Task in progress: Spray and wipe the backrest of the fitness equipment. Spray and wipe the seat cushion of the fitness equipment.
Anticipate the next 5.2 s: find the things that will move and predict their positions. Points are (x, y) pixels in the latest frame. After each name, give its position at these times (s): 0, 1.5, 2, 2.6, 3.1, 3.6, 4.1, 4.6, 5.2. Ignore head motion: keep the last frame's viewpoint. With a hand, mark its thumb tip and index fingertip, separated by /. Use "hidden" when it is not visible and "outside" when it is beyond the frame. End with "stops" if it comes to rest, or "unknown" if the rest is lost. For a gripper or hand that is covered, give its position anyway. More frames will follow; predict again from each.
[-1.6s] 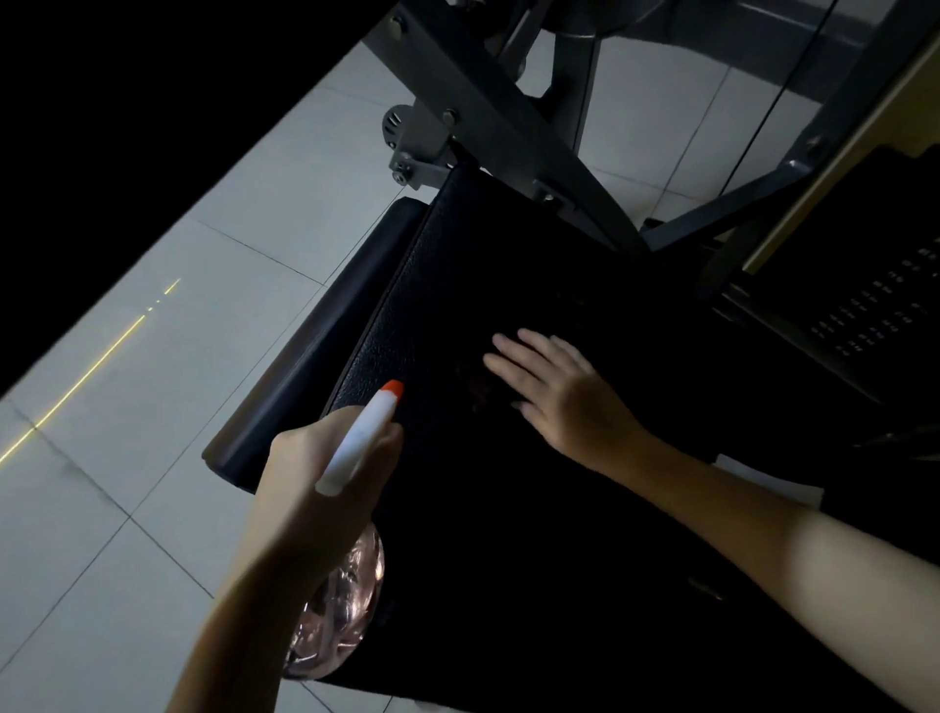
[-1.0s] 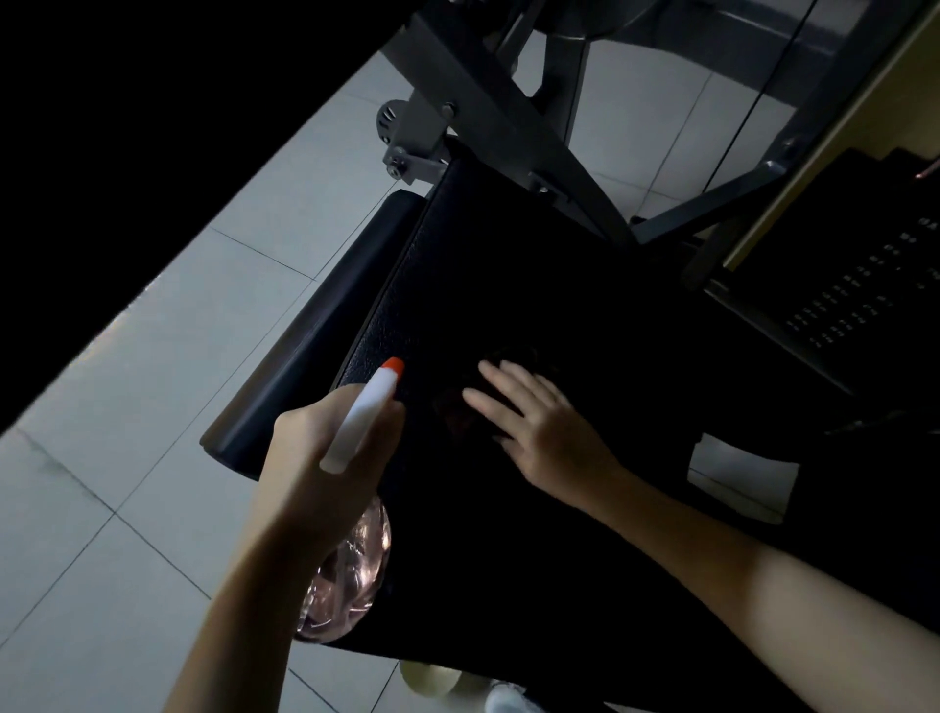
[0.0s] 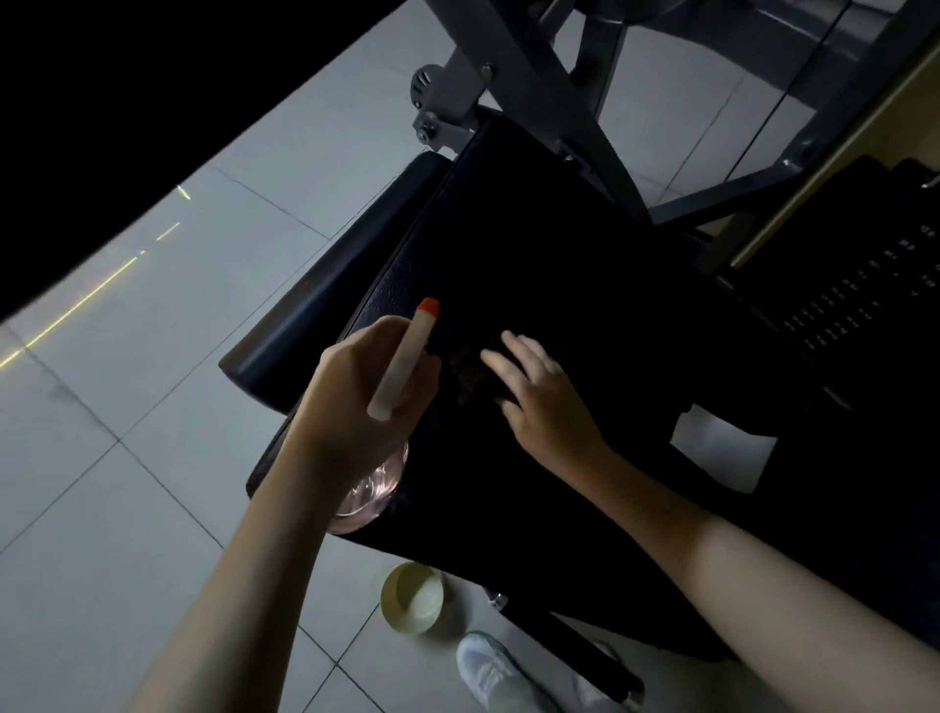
pink spray bottle with white trigger head: (379, 448) outside outside outside outside outside outside outside outside
dark wiping cloth: (495, 372) (506, 379) (481, 430) (463, 442) (520, 523) (501, 529) (589, 455) (596, 452) (551, 488)
left hand: (431, 358)/(427, 371) (380, 644)/(377, 628) (389, 679)/(387, 671) (383, 710)/(382, 671) (388, 686)/(391, 654) (425, 673)/(421, 647) (502, 698)/(483, 692) (526, 701)/(508, 678) (488, 687)/(505, 656)
right hand: (504, 404)/(487, 354) (507, 393)/(499, 345) (490, 452)/(468, 404) (470, 468)/(445, 420) (529, 544)/(495, 508) (511, 546)/(481, 513) (573, 471)/(567, 425) (580, 465)/(577, 418) (548, 503)/(536, 456)

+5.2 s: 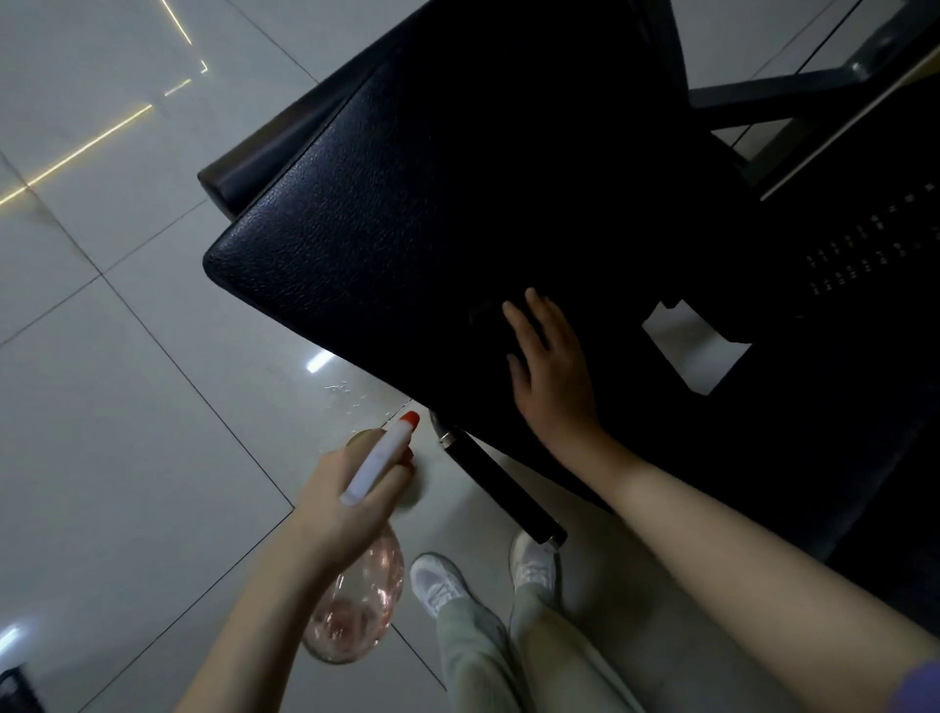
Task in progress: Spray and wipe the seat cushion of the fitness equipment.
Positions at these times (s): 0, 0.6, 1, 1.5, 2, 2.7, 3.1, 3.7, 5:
pink spray bottle with white trigger head: (364, 551) (375, 548) (379, 537) (417, 539) (441, 536) (443, 501) (452, 482) (484, 406) (451, 297)
dark wiping cloth: (517, 331) (556, 385) (609, 435) (612, 454) (637, 435) (584, 447) (608, 440) (617, 429) (603, 337)
left hand: (414, 457)/(437, 445) (425, 458)/(426, 457) (443, 465)/(442, 459) (502, 476)/(487, 481) (525, 480)/(520, 472) (514, 433)/(511, 435) (536, 410)/(515, 422) (573, 322)/(541, 350) (533, 217)/(505, 237)
right hand: (511, 344)/(508, 298) (539, 399)/(552, 352) (579, 440)/(597, 397) (594, 490)/(594, 432) (610, 432)/(644, 395) (547, 451)/(575, 412) (581, 454)/(599, 413) (585, 444)/(603, 404) (576, 339)/(604, 307)

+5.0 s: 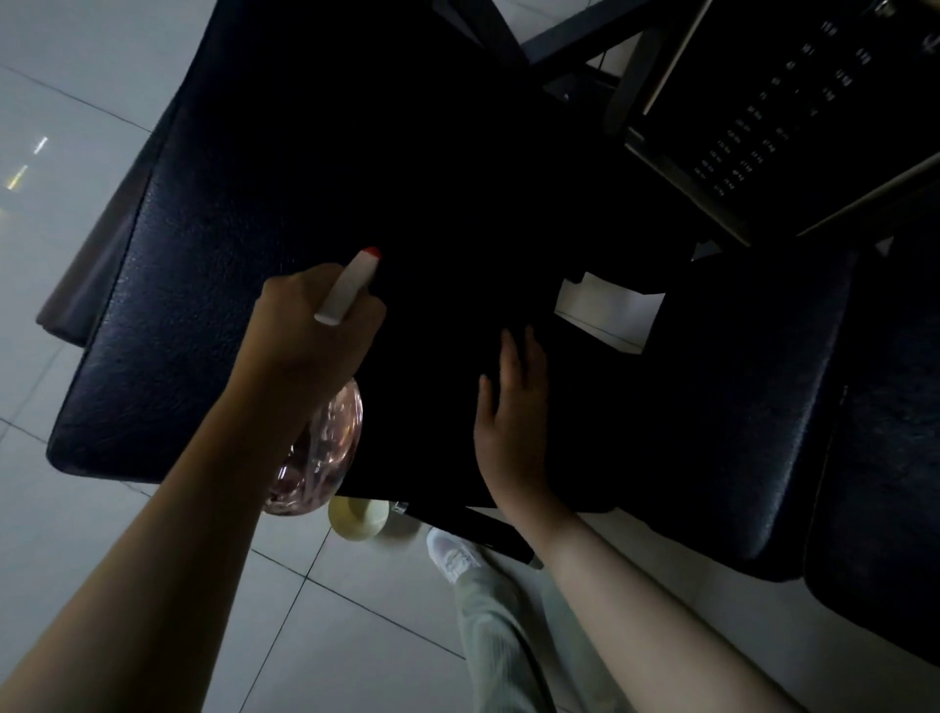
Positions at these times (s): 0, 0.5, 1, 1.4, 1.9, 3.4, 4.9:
pink spray bottle with white trigger head: (326, 409) (311, 407) (296, 404) (293, 393) (284, 381) (345, 263) (302, 246)
dark wiping cloth: (511, 360) (482, 288) (499, 240) (473, 276) (468, 297) (555, 229) (427, 108)
left hand: (380, 292)/(362, 317) (357, 292)/(340, 313) (332, 287)/(321, 311) (319, 262)/(305, 304) (314, 228)/(314, 284) (393, 161)/(386, 184) (302, 91)/(311, 146)
right hand: (485, 372)/(503, 328) (457, 298)/(470, 255) (472, 241)/(497, 202) (456, 300)/(450, 247) (441, 327)/(422, 278) (516, 237)/(532, 194) (405, 146)/(411, 76)

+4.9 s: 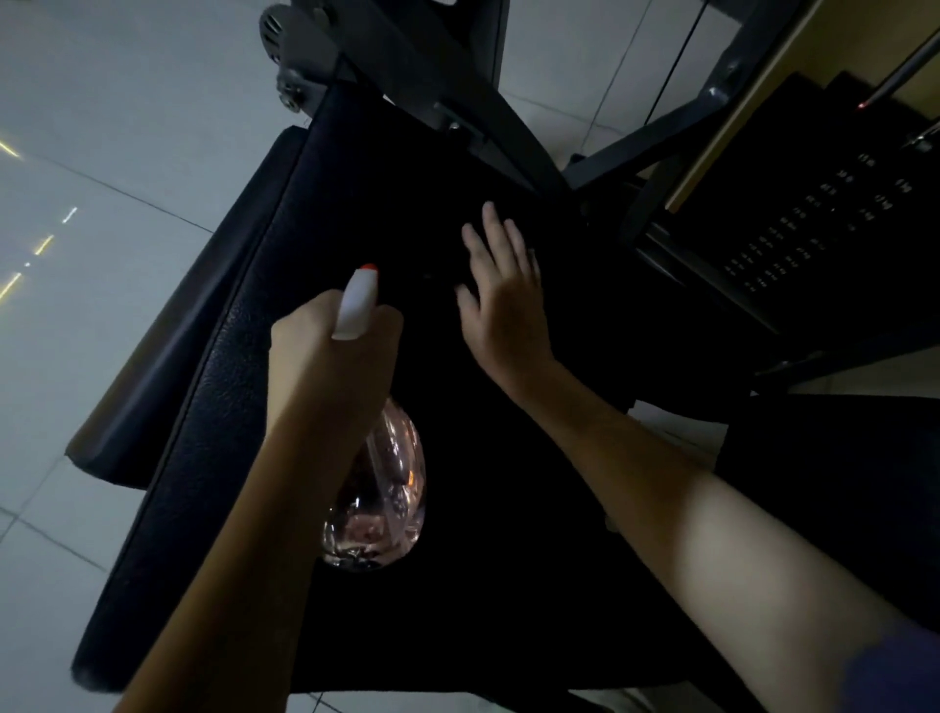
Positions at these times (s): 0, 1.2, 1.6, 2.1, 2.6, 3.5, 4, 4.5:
pink spray bottle with white trigger head: (372, 438) (412, 391) (421, 400) (441, 422) (502, 413) (465, 377) (465, 377) (461, 384)
dark wiping cloth: (485, 257) (505, 230) (608, 279) (687, 289) (749, 297) (610, 329) (553, 303) (549, 238)
left hand: (383, 291)/(381, 324) (465, 258)/(439, 306) (488, 272)/(463, 320) (540, 323)/(499, 353) (601, 341)/(573, 358) (531, 279)/(521, 293) (537, 262)/(512, 284) (524, 275)/(506, 296)
right hand: (462, 292)/(470, 229) (481, 251)/(496, 200) (579, 295)/(597, 249) (675, 298)/(693, 277) (741, 301)/(745, 278) (586, 348)/(587, 297) (538, 326)/(535, 274) (537, 246)/(552, 206)

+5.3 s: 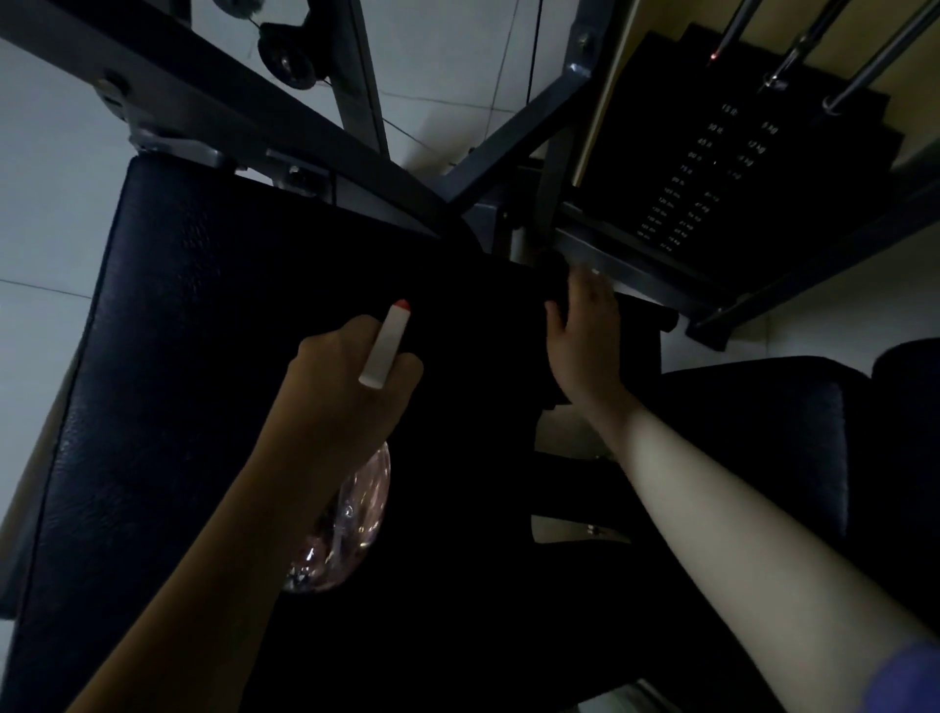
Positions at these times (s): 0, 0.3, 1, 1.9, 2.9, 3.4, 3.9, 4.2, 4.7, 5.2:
pink spray bottle with white trigger head: (352, 470) (385, 479) (475, 459) (454, 442) (454, 449) (478, 469) (513, 598) (538, 643) (524, 708) (474, 707)
dark wiping cloth: (566, 287) (562, 350) (675, 290) (598, 353) (617, 306) (656, 366) (780, 386) (817, 398) (813, 421) (795, 432)
left hand: (421, 344)/(402, 367) (471, 357)/(450, 379) (560, 361)/(522, 387) (529, 342)/(507, 362) (517, 346)/(497, 364) (553, 383)/(546, 388) (617, 489)/(619, 439) (650, 550)/(646, 485) (652, 626)/(645, 585) (600, 607)/(596, 568)
right hand: (550, 301)/(568, 264) (533, 365)/(539, 319) (671, 301)/(692, 267) (575, 362)/(600, 321) (613, 323)/(627, 296) (631, 365)/(632, 328) (783, 409)/(787, 342) (832, 428)/(825, 360) (815, 450)/(798, 388) (805, 465)/(785, 406)

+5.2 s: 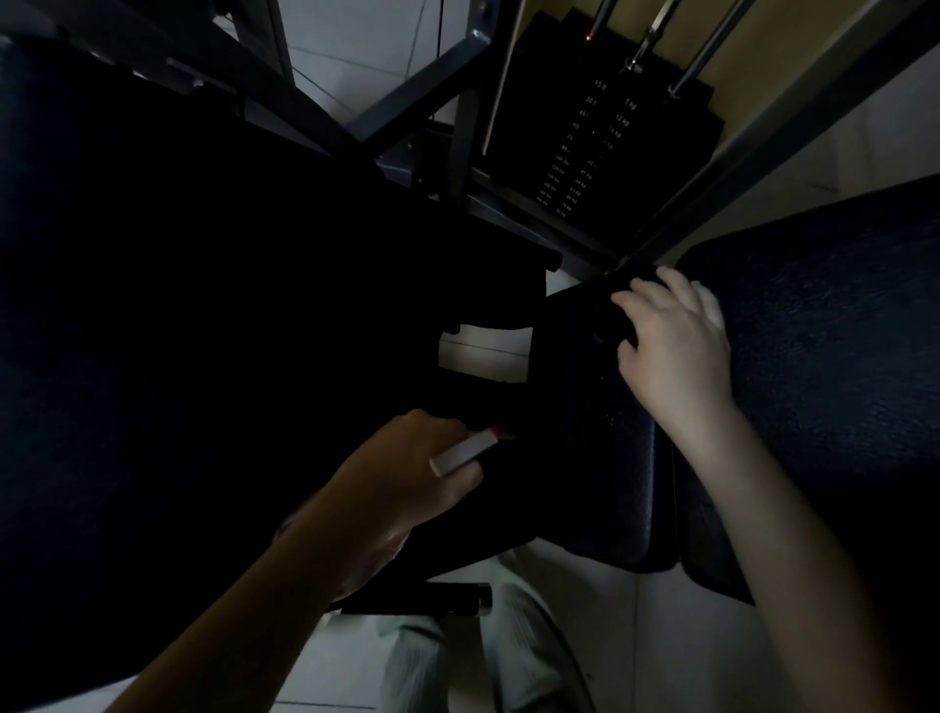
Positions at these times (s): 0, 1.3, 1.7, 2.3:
dark wiping cloth: (629, 316) (593, 376) (577, 441) (591, 498)
left hand: (486, 445)/(485, 425) (466, 430)/(450, 434) (468, 429)/(452, 430) (463, 440)/(442, 453)
right hand: (635, 339)/(623, 298) (611, 419)/(584, 385) (594, 502)/(565, 448) (596, 523)/(575, 494)

